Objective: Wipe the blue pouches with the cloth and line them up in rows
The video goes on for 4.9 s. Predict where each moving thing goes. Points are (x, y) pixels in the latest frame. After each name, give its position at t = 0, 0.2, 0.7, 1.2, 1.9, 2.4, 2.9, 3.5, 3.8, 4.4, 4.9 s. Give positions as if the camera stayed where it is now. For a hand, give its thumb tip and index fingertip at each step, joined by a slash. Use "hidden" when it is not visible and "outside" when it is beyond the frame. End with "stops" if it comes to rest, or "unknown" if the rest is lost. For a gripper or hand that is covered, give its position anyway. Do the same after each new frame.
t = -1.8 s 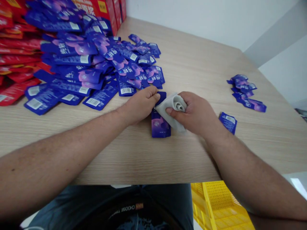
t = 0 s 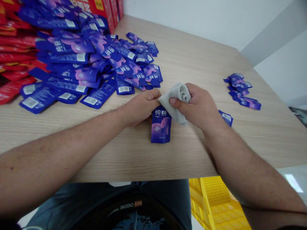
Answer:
light grey cloth: (175, 101) (161, 122) (175, 113) (166, 118) (171, 107) (168, 111) (169, 108) (170, 106) (157, 126) (159, 127) (174, 101)
blue pouch: (161, 124) (159, 113) (152, 99) (151, 93) (159, 110) (153, 121) (149, 121) (159, 117) (154, 112) (152, 113) (157, 122)
left hand: (165, 101)/(164, 104) (160, 97)/(155, 100) (150, 71)/(151, 77) (151, 72)/(154, 78) (157, 89)/(152, 96) (160, 95)/(158, 104) (159, 95)/(157, 103) (158, 94)/(158, 98) (154, 95)/(154, 99) (152, 91)/(151, 96) (162, 101)/(160, 106)
right hand: (169, 100)/(174, 100) (158, 127)/(158, 120) (175, 105)/(161, 105) (164, 115)/(158, 113) (165, 105)/(170, 104) (162, 110)/(167, 105) (164, 107)/(168, 103) (163, 107)/(169, 104) (153, 128)/(158, 123) (158, 130)/(158, 124) (168, 103)/(173, 99)

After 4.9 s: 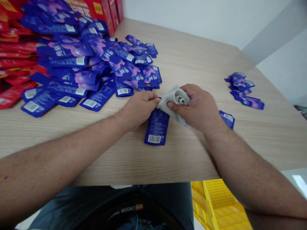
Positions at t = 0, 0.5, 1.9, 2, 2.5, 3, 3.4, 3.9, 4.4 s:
light grey cloth: (174, 103) (182, 96) (174, 106) (174, 106) (174, 107) (175, 104) (226, 85) (229, 128) (224, 128)
blue pouch: (157, 125) (152, 121) (111, 56) (112, 56) (137, 74) stops
blue pouch: (227, 120) (227, 120) (227, 120) (227, 120) (227, 120) (227, 120) (227, 120) (226, 138) (218, 143)
left hand: (161, 102)/(159, 108) (159, 97)/(158, 102) (95, 59)/(91, 55) (96, 60)/(90, 55) (91, 59)/(75, 47) (117, 74)/(109, 59) (123, 81)/(120, 68) (133, 87)/(133, 77) (139, 94)/(143, 89)
right hand: (168, 105)/(173, 100) (176, 95)/(182, 94) (169, 104)/(173, 106) (169, 105)/(173, 106) (168, 105)/(173, 106) (170, 103)/(174, 102) (225, 74)/(222, 79) (220, 124)/(222, 123) (217, 121)/(222, 124)

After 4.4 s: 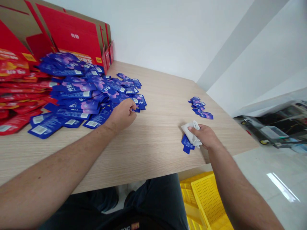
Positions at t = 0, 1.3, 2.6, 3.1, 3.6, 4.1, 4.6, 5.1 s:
light grey cloth: (191, 133) (163, 122) (149, 125) (147, 126) (149, 124) (155, 125) (157, 134) (159, 114)
blue pouch: (188, 143) (146, 121) (145, 129) (147, 133) (147, 132) (145, 124) (141, 127) (144, 131)
left hand: (131, 114)/(134, 111) (140, 112)/(140, 118) (142, 115)/(140, 117) (144, 117)/(140, 120) (143, 116)/(141, 119) (141, 114)/(141, 116) (140, 114)/(138, 115) (142, 117)/(138, 118)
right hand: (186, 129)/(190, 130) (158, 114)/(160, 116) (145, 126)/(148, 124) (144, 126)/(147, 123) (144, 126)/(147, 123) (151, 129)/(152, 125) (156, 137)/(155, 133) (154, 110)/(157, 109)

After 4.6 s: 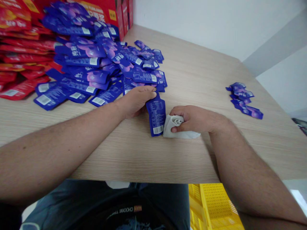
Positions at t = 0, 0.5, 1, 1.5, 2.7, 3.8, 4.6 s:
light grey cloth: (176, 127) (183, 99) (185, 100) (181, 103) (167, 129) hidden (188, 91)
blue pouch: (156, 115) (159, 121) (162, 111) (166, 118) (157, 115) (162, 118) (181, 88)
left hand: (156, 97)/(154, 97) (160, 102)/(154, 101) (160, 89)/(156, 92) (166, 99)/(163, 100) (161, 97)/(159, 98) (162, 101)/(167, 100) (159, 99)/(161, 93)
right hand: (173, 130)/(172, 125) (178, 94)/(182, 93) (180, 92)/(183, 92) (173, 100)/(179, 98) (165, 130)/(165, 123) unknown

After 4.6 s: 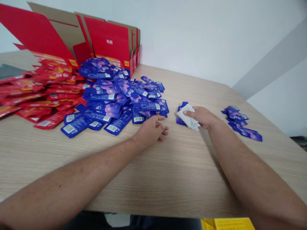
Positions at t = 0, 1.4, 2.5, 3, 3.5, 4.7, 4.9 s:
light grey cloth: (188, 116) (232, 109) (182, 152) (213, 139) (237, 127) (214, 207) (205, 207)
blue pouch: (182, 115) (171, 108) stops
blue pouch: hidden hidden (186, 152) (186, 159) (186, 159) (186, 159) (187, 161)
blue pouch: hidden hidden (249, 126) (249, 126) (227, 122) (201, 143) (201, 143)
blue pouch: (251, 134) (251, 134) (251, 134) (251, 134) (232, 131) (218, 161) (218, 161)
left hand: (164, 125)/(165, 119) (166, 130)/(165, 125) (167, 129)/(167, 123) (167, 129)/(167, 124) (167, 129)/(165, 124) (178, 156)/(183, 141) (176, 158)/(181, 148)
right hand: (180, 113)/(184, 114) (231, 104)/(231, 106) (175, 146)/(173, 138) (210, 130)/(208, 126) (231, 120)/(232, 125) (209, 193)/(211, 194) (196, 192)/(201, 194)

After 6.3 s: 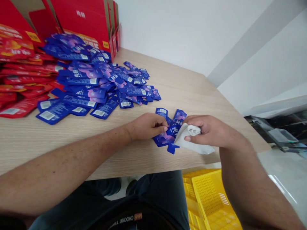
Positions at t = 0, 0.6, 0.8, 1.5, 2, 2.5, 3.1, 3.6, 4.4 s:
light grey cloth: (190, 138) (174, 108) (165, 115) (167, 113) (172, 109) (172, 107) (161, 120) (174, 113) hidden
blue pouch: (168, 134) (159, 120) (159, 116) (159, 119) (159, 122) (158, 119) (152, 107) (150, 109) (154, 104)
left hand: (165, 129)/(166, 131) (157, 115)/(154, 116) (158, 113)/(154, 115) (159, 116)/(155, 117) (157, 121)/(153, 121) (157, 118)/(152, 117) (152, 105)/(143, 105) (150, 104)/(147, 103) (152, 99)/(152, 100)
right hand: (182, 139)/(186, 137) (173, 99)/(173, 101) (165, 105)/(171, 109) (163, 108)/(169, 109) (167, 104)/(173, 106) (168, 103)/(173, 105) (155, 120)/(161, 117) (168, 105)/(168, 106) unknown

